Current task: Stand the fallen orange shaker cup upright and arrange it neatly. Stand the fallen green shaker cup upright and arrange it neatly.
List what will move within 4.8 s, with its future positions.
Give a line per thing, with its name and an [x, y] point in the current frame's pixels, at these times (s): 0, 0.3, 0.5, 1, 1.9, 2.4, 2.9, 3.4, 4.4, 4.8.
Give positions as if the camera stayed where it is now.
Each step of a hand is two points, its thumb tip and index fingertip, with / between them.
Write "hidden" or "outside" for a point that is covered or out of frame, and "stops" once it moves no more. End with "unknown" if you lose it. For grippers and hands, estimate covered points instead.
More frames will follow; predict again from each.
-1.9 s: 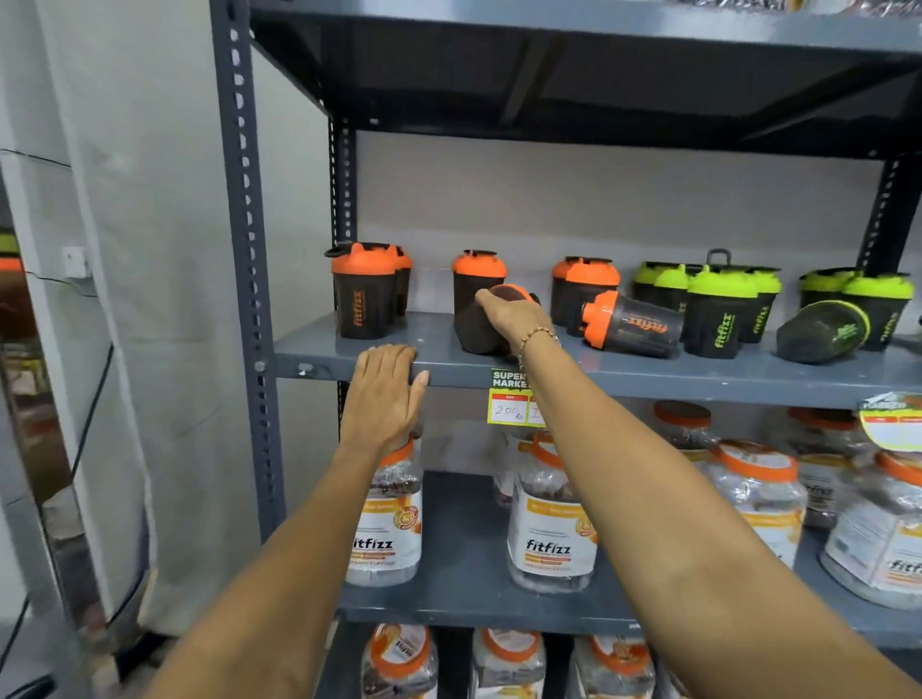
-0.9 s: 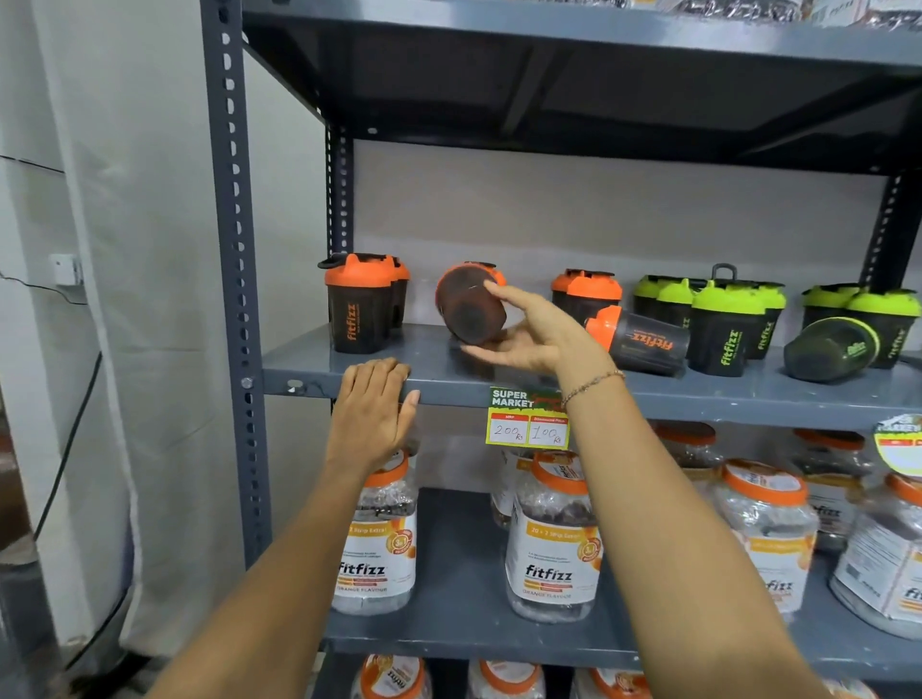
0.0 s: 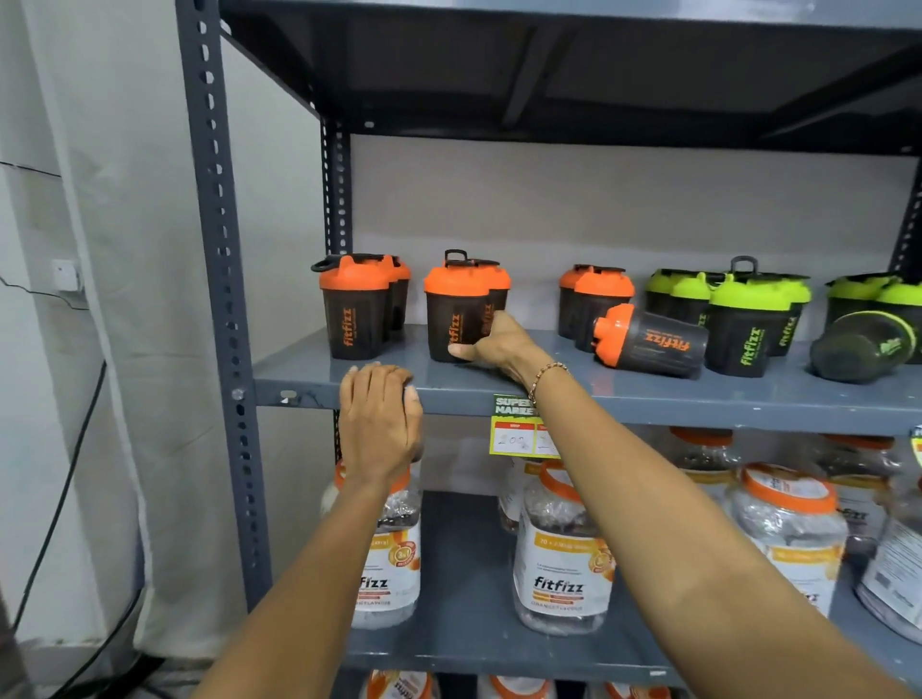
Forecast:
black shaker cup with orange lid: [650, 342] [632, 347] [647, 340] [633, 343] [582, 318] stops
black shaker cup with green lid: [862, 346] [862, 346] [862, 346] [862, 346] [862, 346] [862, 346] [872, 347] [886, 341] outside [869, 328]
left hand: [407, 386]/[404, 378] [520, 398]/[516, 384] [561, 401]/[547, 387] [556, 401]/[539, 386] [556, 405]/[539, 388] [629, 404]/[616, 390] [817, 416]/[782, 404] [811, 415]/[781, 399] [838, 413]/[806, 398] [842, 409]/[806, 398]
right hand: [444, 353]/[471, 330] [614, 321]/[608, 297] [682, 349]/[686, 320] [659, 368]/[663, 350] [568, 365]/[585, 340] [714, 346]/[703, 337] [889, 326]/[886, 358] [876, 339]/[920, 347] [874, 354]/[893, 353] [849, 370]/[858, 359]

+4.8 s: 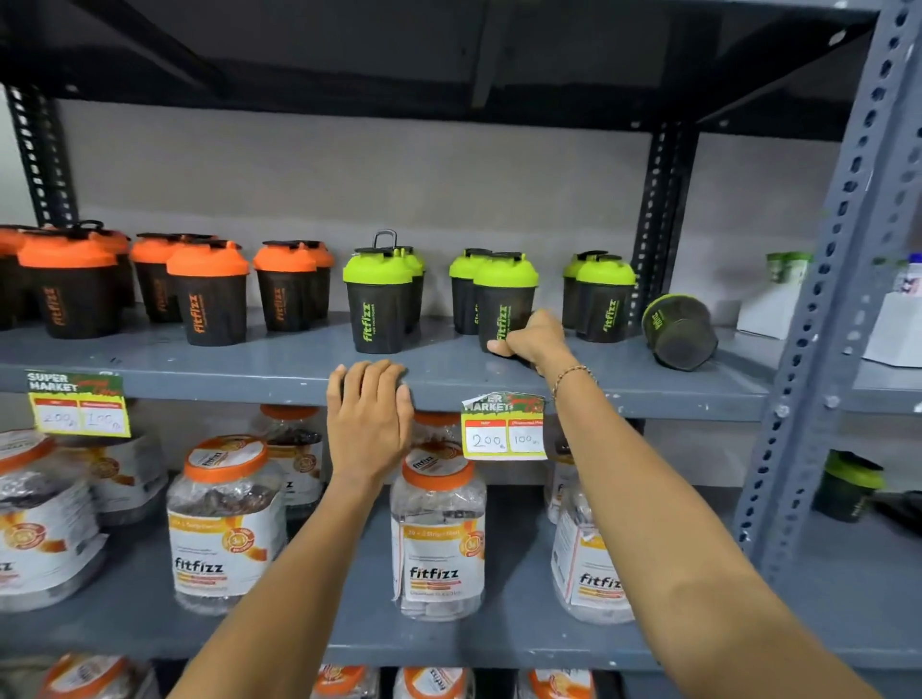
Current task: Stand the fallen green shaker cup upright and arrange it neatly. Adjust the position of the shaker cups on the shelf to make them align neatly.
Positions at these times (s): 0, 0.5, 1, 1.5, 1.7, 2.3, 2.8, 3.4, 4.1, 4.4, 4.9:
black shaker cup with green lid: [504, 303] [508, 305] [508, 305] [508, 305] [508, 305] [508, 305] [497, 302] [470, 300] [484, 306] stops
black shaker cup with green lid: [678, 331] [666, 329] [666, 297] [594, 301] [582, 306] [581, 306] [601, 306] [612, 306] [617, 303] stops
left hand: [398, 384]/[392, 373] [462, 389]/[452, 379] [466, 388]/[451, 384] [468, 389]/[452, 381] [467, 389]/[453, 378] [470, 311]/[445, 296] [515, 335]/[470, 311] [486, 334]/[446, 315] [465, 328]/[433, 312] [299, 312]/[253, 289] [235, 326]/[178, 299]
right hand: [485, 345]/[513, 335] [668, 287]/[696, 304] [664, 284]/[661, 297] [572, 348]/[593, 335] [573, 357]/[592, 339] [566, 348]/[610, 328] [586, 346]/[643, 319] [592, 352]/[650, 327] [581, 341]/[625, 318] [421, 327]/[441, 313] [343, 333]/[405, 316]

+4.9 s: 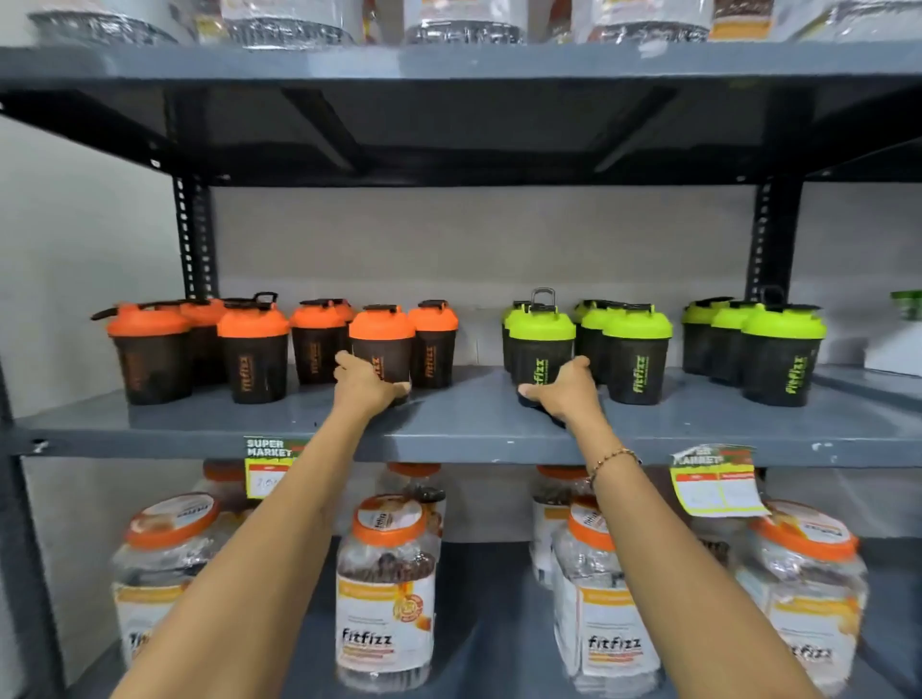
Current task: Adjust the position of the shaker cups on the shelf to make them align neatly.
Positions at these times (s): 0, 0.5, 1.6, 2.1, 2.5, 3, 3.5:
black shaker cup with orange lid: [255, 355] [255, 355] [255, 355] [263, 349] [288, 350] [302, 351] [298, 351]
black shaker cup with orange lid: [382, 350] [424, 348] stops
left hand: [410, 386]/[351, 361] [447, 385]/[402, 366] [264, 379]/[241, 365] [184, 383]/[118, 357] [177, 389]/[136, 373] [178, 391]/[140, 377] [173, 389]/[131, 371]
right hand: [518, 389]/[570, 370] [517, 399]/[572, 375] [379, 364]/[377, 360] [210, 391]/[298, 363] [238, 394]/[301, 367] [255, 393]/[311, 371] [248, 394]/[307, 375]

